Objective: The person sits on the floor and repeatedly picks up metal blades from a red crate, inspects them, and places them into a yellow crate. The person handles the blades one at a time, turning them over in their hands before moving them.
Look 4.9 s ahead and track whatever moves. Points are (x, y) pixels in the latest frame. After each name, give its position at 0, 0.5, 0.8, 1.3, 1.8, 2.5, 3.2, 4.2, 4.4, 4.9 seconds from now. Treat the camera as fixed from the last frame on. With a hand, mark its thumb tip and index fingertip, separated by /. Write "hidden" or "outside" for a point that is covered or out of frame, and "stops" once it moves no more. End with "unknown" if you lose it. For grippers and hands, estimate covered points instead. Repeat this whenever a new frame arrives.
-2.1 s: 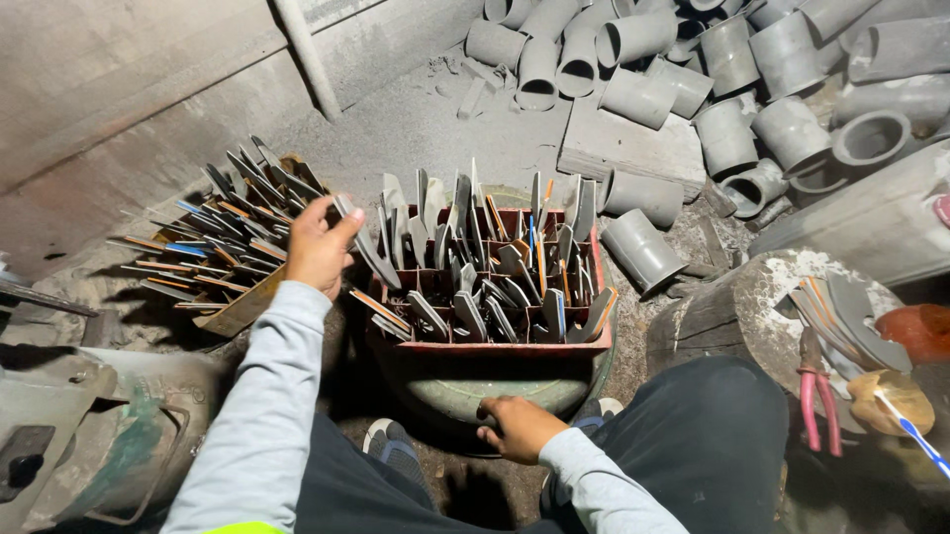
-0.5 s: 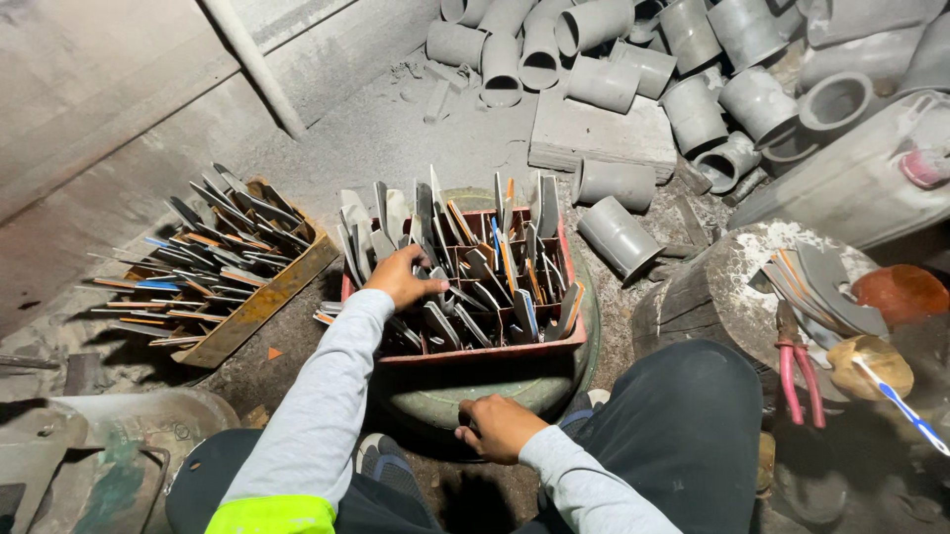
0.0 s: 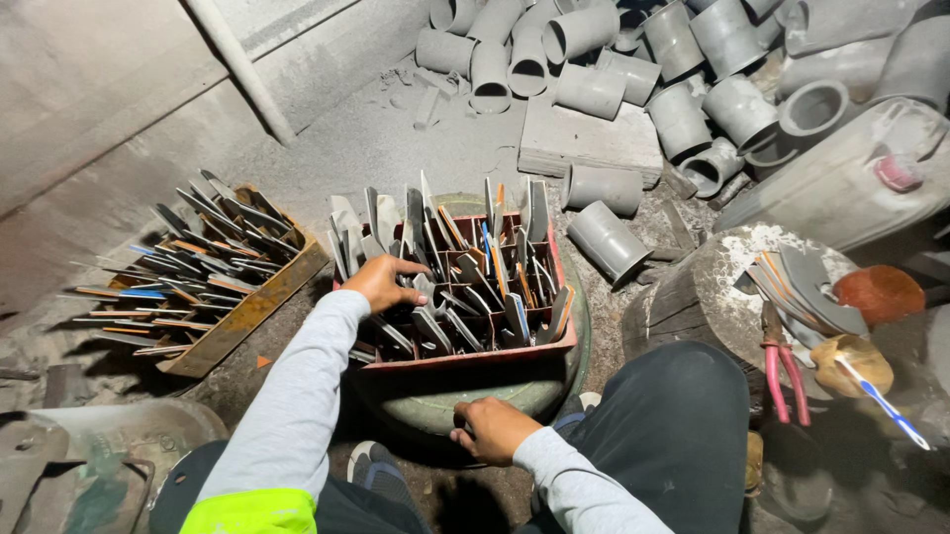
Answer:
bunch of curved gray blades: (423, 288) (425, 255) (446, 292) (449, 332) (455, 348) (457, 350) (475, 355) (449, 368) (446, 358) (448, 357)
left hand: (425, 302)/(429, 271) (413, 227)/(411, 216) (422, 252)/(438, 249) (411, 309)/(440, 306) (412, 321)/(430, 308) (386, 316)/(410, 318) (417, 322)/(430, 320) (435, 334)/(427, 314) stops
right hand: (452, 436)/(466, 424) (456, 413)/(462, 402) (450, 349)/(456, 301) (479, 369)/(467, 369) (483, 359)/(476, 370) (491, 365)/(482, 358) (506, 370)/(512, 346) (479, 380)/(474, 339) (479, 385)/(459, 358) (470, 395)/(455, 355)

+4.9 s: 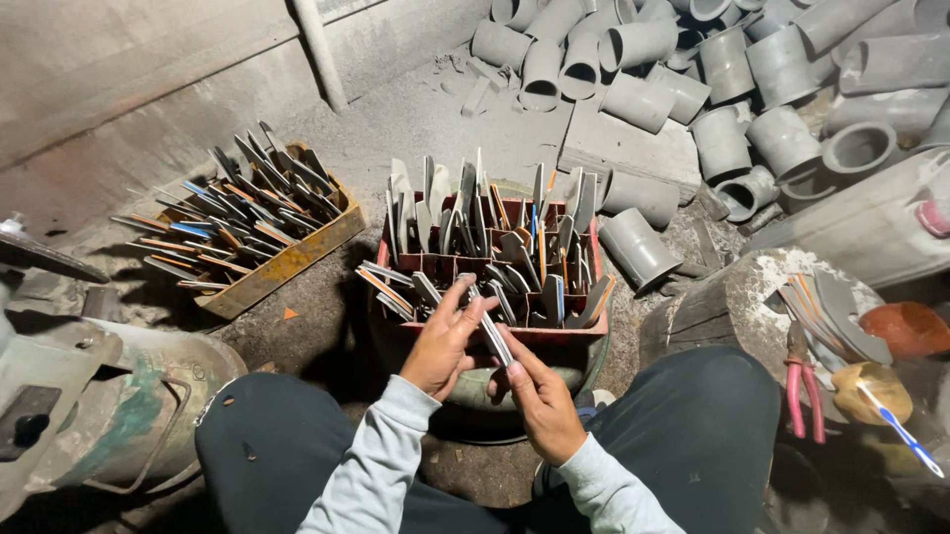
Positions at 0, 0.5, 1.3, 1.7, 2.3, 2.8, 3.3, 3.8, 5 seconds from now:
bunch of curved gray blades: (490, 326) (489, 336) (484, 352) (479, 352) (485, 338) (494, 335) (498, 363) (497, 377) (422, 196)
left hand: (475, 305)/(471, 286) (470, 303)/(478, 291) (457, 299)/(468, 281) (450, 295)/(461, 278) (474, 304)/(473, 285) (480, 310)/(476, 295) (436, 281)/(471, 325) (449, 312)/(457, 359) (378, 208)/(391, 192)
right hand: (507, 364)/(495, 327) (501, 377)/(497, 333) (510, 420)/(494, 348) (509, 431)/(493, 354) (487, 369)/(496, 330) (508, 357)/(508, 338) (515, 347)/(504, 362) (517, 355)/(522, 391) (549, 335)/(551, 334)

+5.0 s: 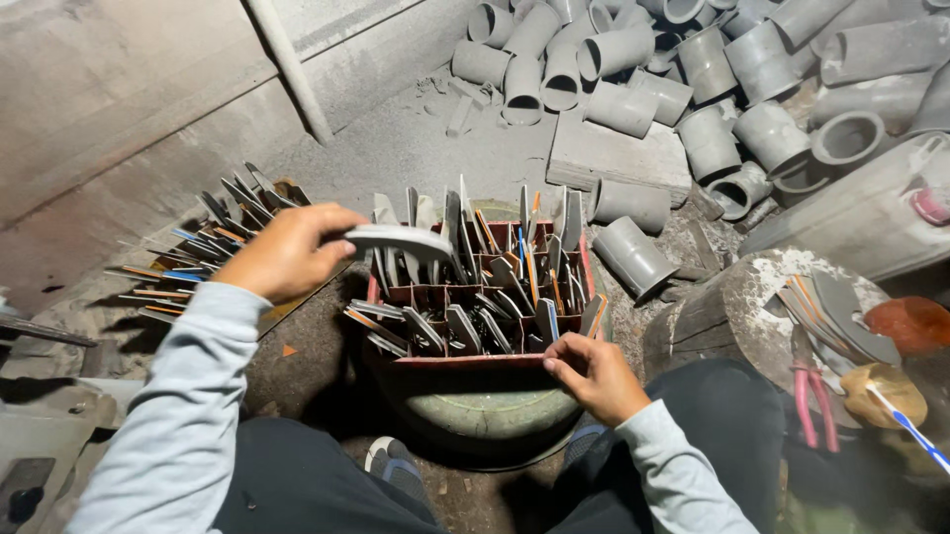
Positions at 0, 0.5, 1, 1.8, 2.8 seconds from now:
bunch of curved gray blades: (398, 240) (384, 282) (369, 306) stops
left hand: (358, 251)/(370, 233) (368, 266)/(368, 262) (388, 265)/(377, 261) (444, 419)/(500, 423) (371, 431)/(395, 406)
right hand: (546, 363)/(549, 361) (538, 373)/(531, 368) (554, 348)/(550, 345) (490, 427)/(489, 414) (584, 369)/(564, 396)

